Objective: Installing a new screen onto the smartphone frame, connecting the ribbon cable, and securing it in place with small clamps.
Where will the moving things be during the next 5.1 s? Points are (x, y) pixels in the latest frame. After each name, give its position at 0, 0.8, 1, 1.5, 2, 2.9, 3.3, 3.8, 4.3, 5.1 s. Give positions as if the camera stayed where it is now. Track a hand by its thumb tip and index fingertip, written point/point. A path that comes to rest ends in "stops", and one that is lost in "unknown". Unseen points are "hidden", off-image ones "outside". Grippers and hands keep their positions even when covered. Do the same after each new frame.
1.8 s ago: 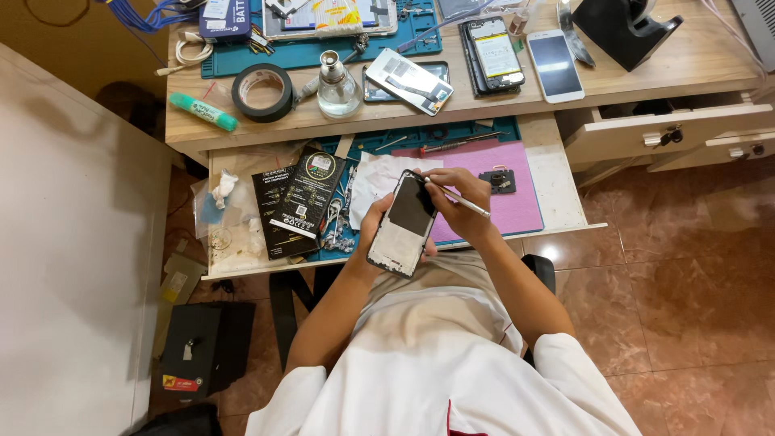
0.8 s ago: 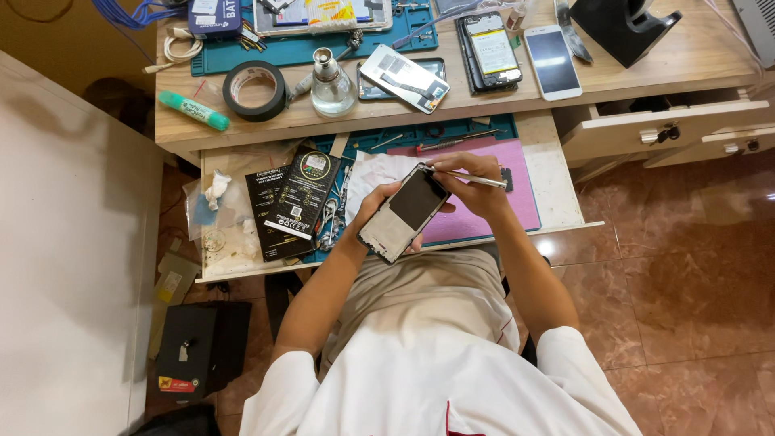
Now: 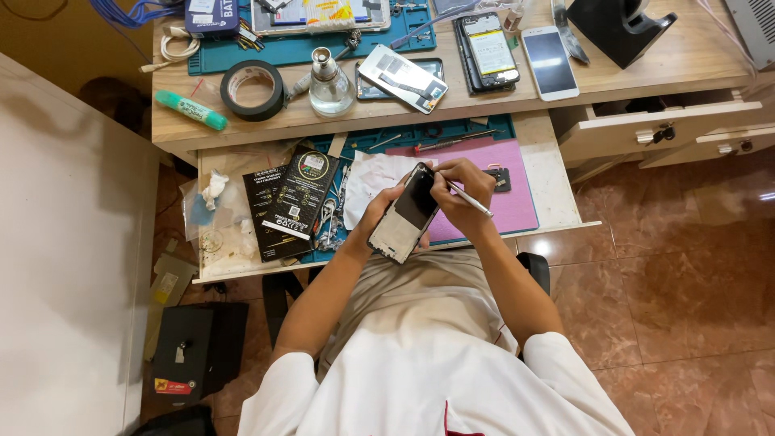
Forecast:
black and silver smartphone frame: (406, 213) (405, 217) (403, 217) (398, 213) (399, 215) (400, 213) (400, 216) (403, 220) (404, 230) (395, 198)
slim silver precision knife: (464, 195) (473, 185) (467, 195) (461, 200) (461, 198) (468, 190) (469, 186) (479, 175) (463, 185) (463, 197)
left hand: (402, 194)/(425, 173) (401, 192)/(442, 196) (400, 194)/(437, 196) (392, 193)/(431, 209) (392, 188)/(434, 214) (392, 183)/(437, 201) (395, 188)/(438, 204) (401, 193)/(446, 208) (407, 195)/(443, 218) (367, 181)/(393, 156)
right hand: (441, 178)/(440, 184) (440, 182)/(443, 178) (439, 181)/(443, 184) (434, 185)/(436, 187) (433, 186)/(435, 184) (435, 186)/(440, 179) (435, 185)/(438, 179) (440, 189)/(444, 180) (427, 207)/(430, 199) (431, 189)/(439, 183)

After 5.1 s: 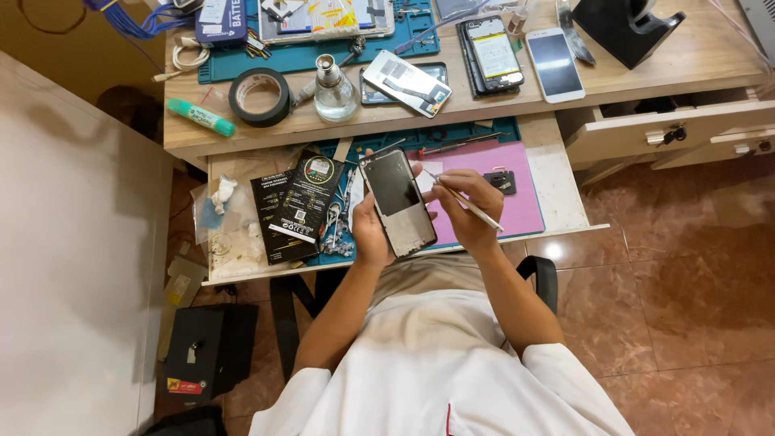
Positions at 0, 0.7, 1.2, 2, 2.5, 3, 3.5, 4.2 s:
black and silver smartphone frame: (398, 203) (409, 215) (410, 215) (405, 225) (406, 228) (406, 220) (398, 207) (362, 181)
slim silver precision knife: (466, 202) (451, 192) (451, 193) (467, 183) (470, 183) (460, 200) (451, 211) (442, 224)
left hand: (371, 187)/(397, 162) (387, 209)/(396, 189) (385, 212)/(391, 193) (384, 211)/(412, 193) (387, 212)/(411, 194) (399, 214)/(399, 177) (379, 205)/(381, 169) (340, 187)/(330, 148)
right hand: (434, 194)/(442, 188) (427, 183)/(430, 179) (426, 182)/(430, 178) (430, 186)/(434, 178) (431, 193)/(435, 182) (431, 186)/(434, 187) (424, 193)/(421, 201) (415, 211)/(415, 217)

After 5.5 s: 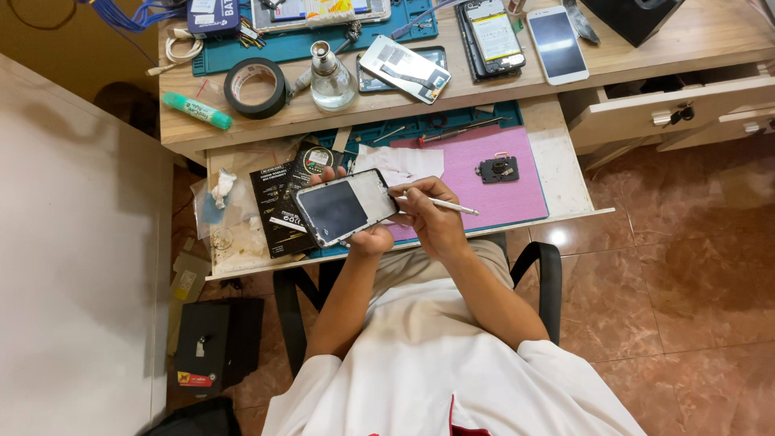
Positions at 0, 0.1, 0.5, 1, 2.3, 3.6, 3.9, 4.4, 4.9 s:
black and silver smartphone frame: (346, 207) (359, 208) (381, 207) (380, 208) (382, 211) (387, 215) (388, 216) (382, 214) (376, 204)
slim silver precision knife: (441, 203) (446, 198) (471, 180) (470, 205) (473, 209) (467, 190) (464, 187) (462, 181) (465, 189)
left hand: (363, 249)/(314, 200) (382, 248)/(325, 200) (430, 212)/(373, 179) (424, 211)/(368, 190) (423, 215)/(374, 192) (432, 230)/(387, 195) (430, 231)/(388, 197) (422, 237)/(386, 195) (418, 220)/(379, 184)
right hand: (413, 197)/(412, 196) (415, 192)/(416, 190) (434, 171)/(434, 168) (439, 195)/(445, 193) (441, 199)/(447, 199) (431, 190)/(435, 185) (429, 185)/(434, 181) (429, 190)/(432, 184) (431, 196)/(432, 191)

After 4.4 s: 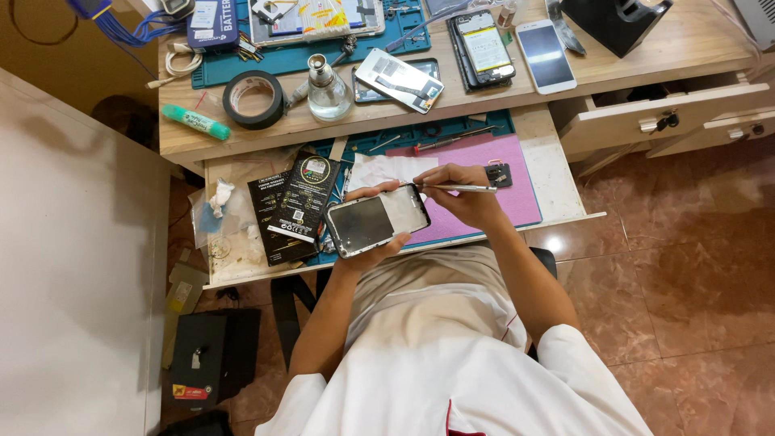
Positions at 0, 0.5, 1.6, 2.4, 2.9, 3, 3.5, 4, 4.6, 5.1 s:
slim silver precision knife: (455, 188) (459, 195) (459, 214) (461, 218) (458, 216) (458, 215) (459, 218) (450, 207) (465, 199) (460, 201)
left hand: (418, 242)/(381, 201) (414, 226)/(374, 191) (416, 223)/(362, 205) (413, 225)/(376, 198) (416, 223)/(370, 197) (415, 223)/(373, 198) (415, 223)/(375, 195) (432, 239)/(379, 209) (416, 257)/(378, 216) (423, 230)/(380, 202)
right hand: (424, 197)/(426, 190) (426, 202)/(427, 198) (424, 205)/(430, 203) (427, 207)/(433, 205) (425, 206)/(431, 205) (425, 206)/(430, 206) (425, 207)/(428, 208) (416, 198)/(418, 196) (428, 209)/(430, 201) (423, 194)/(425, 192)

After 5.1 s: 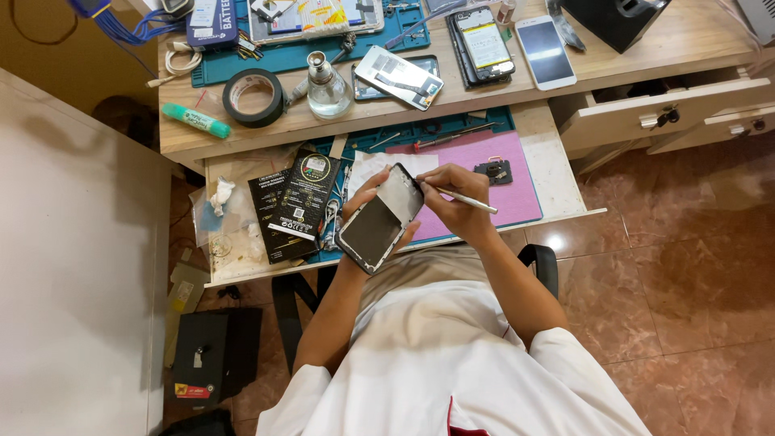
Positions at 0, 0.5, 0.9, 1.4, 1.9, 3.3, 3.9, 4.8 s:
black and silver smartphone frame: (380, 218) (388, 215) (388, 211) (406, 213) (402, 217) (402, 217) (403, 218) (401, 227)
slim silver precision knife: (460, 197) (460, 192) (462, 187) (454, 174) (454, 194) (447, 195) (443, 203) (460, 190)
left hand: (424, 227)/(380, 198) (418, 221)/(384, 209) (425, 215)/(376, 210) (356, 195)/(376, 165) (370, 192)/(393, 172) (369, 188)/(397, 177) (367, 188)/(396, 177) (370, 194)/(405, 186)
right hand: (423, 191)/(426, 188) (424, 188)/(427, 188) (447, 170)/(433, 162) (419, 177)/(435, 170) (439, 184)/(435, 173) (424, 186)/(424, 180) (422, 188)/(421, 183) (429, 190)/(429, 185)

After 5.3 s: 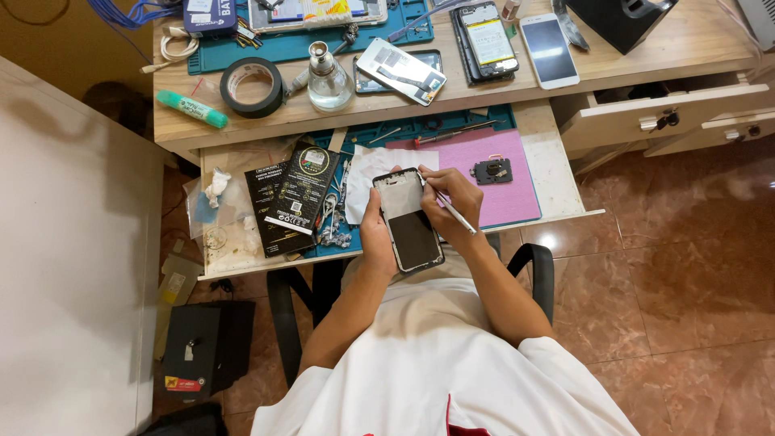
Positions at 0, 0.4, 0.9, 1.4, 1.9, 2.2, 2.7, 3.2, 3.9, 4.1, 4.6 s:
black and silver smartphone frame: (408, 220) (405, 222) (409, 222) (409, 224) (408, 223) (409, 224) (410, 224) (408, 232) (411, 231) (411, 232) (416, 239)
slim silver precision knife: (449, 206) (457, 199) (452, 205) (460, 207) (451, 210) (451, 209) (450, 208) (470, 193) (471, 194) (469, 195) (462, 197)
left hand: (376, 187)/(404, 178) (378, 189)/(407, 180) (378, 188)/(404, 178) (380, 190)/(408, 181) (379, 189)/(405, 180) (380, 190)/(403, 181) (382, 190)/(405, 181) (390, 190)/(420, 189) (394, 189)/(425, 189) (395, 198)/(426, 198) (404, 209)/(436, 204)

